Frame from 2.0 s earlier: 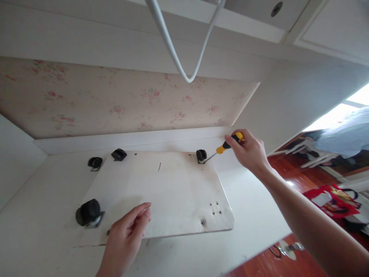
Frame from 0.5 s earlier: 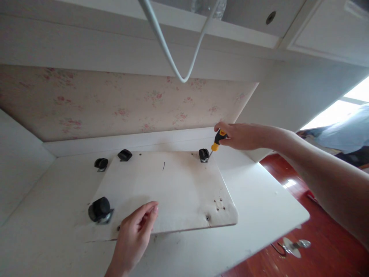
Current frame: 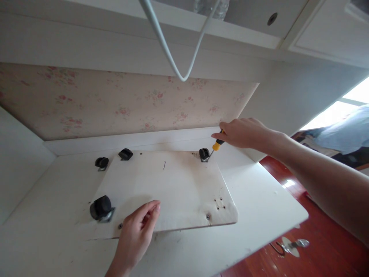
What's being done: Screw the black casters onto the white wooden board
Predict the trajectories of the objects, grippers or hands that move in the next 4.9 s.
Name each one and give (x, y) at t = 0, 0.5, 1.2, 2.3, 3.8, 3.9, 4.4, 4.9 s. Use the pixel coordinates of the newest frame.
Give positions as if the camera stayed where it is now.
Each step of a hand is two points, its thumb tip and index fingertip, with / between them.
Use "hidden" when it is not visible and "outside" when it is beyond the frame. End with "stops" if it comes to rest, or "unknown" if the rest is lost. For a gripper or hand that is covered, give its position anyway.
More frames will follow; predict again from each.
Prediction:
right hand: (215, 136)/(223, 132) (214, 143)/(214, 136) (215, 142)/(217, 138) (212, 141)/(220, 137) (209, 144)/(223, 142) (208, 139)/(223, 142) (218, 142)/(224, 140) (216, 142)/(228, 142)

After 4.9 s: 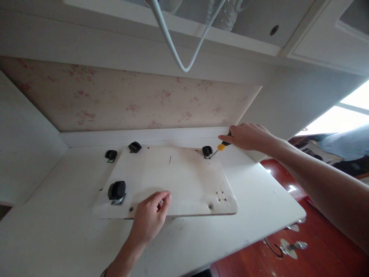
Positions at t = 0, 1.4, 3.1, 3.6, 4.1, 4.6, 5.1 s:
yellow and black screwdriver: (223, 145) hidden hidden hidden (207, 203) (228, 160) (227, 152)
small dark screw: hidden (98, 196) hidden (161, 184) (163, 178) (200, 148) (201, 146)
left hand: (170, 197)/(172, 197) (92, 202)/(97, 206) (135, 193)/(141, 183) (153, 192)/(156, 183) (161, 193)/(157, 179) (160, 195)/(159, 183) (161, 198)/(161, 186)

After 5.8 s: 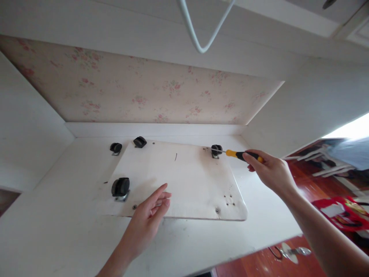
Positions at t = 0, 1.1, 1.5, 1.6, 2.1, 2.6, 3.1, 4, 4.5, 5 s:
yellow and black screwdriver: (234, 154) (229, 140) (227, 140) (227, 140) (224, 136) (225, 138) (224, 138) (227, 140) (225, 141) (224, 138)
small dark screw: (205, 148) (214, 153) stops
left hand: (168, 200)/(167, 186) (170, 200)/(170, 191) (170, 201)/(170, 193) (170, 200)/(171, 193) (170, 200)/(170, 194) (170, 201)/(171, 196) stops
right hand: (245, 154)/(244, 153) (234, 132)/(237, 134) (231, 132)/(232, 133) (230, 132)/(231, 133) (223, 130)/(226, 125) (222, 127)/(227, 124) (222, 130)/(224, 125) (224, 136)/(225, 126) (227, 140)/(220, 130) (221, 137)/(220, 125)

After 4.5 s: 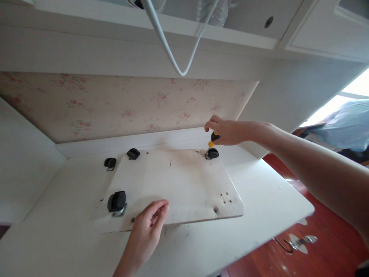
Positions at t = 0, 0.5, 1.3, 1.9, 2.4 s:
yellow and black screwdriver: (213, 142) (211, 140) (210, 140) (210, 144) (216, 132)
right hand: (214, 141)/(207, 132) (208, 139)/(207, 128) (203, 138)/(206, 129) (199, 137)/(210, 130) (221, 121)/(234, 126)

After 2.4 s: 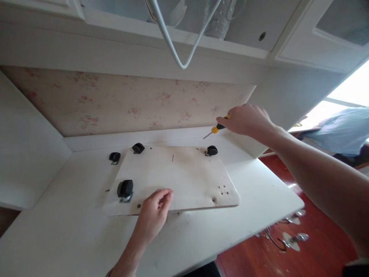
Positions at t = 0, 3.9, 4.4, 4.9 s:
yellow and black screwdriver: (216, 129) hidden hidden (220, 195)
small dark screw: hidden (117, 206) (137, 198) (191, 157)
left hand: (171, 193)/(174, 194) (116, 208)/(118, 207) (136, 200)/(137, 201) (186, 190)/(185, 190)

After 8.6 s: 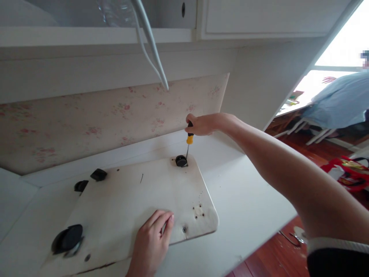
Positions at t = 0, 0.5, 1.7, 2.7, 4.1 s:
yellow and black screwdriver: (190, 138) hidden (189, 144) (188, 145) (184, 145)
small dark screw: (186, 162) hidden (184, 169) stops
left hand: (172, 218)/(175, 218) (171, 220)/(174, 220) (167, 223)/(171, 226) (167, 226)/(171, 229) (168, 227)/(172, 232)

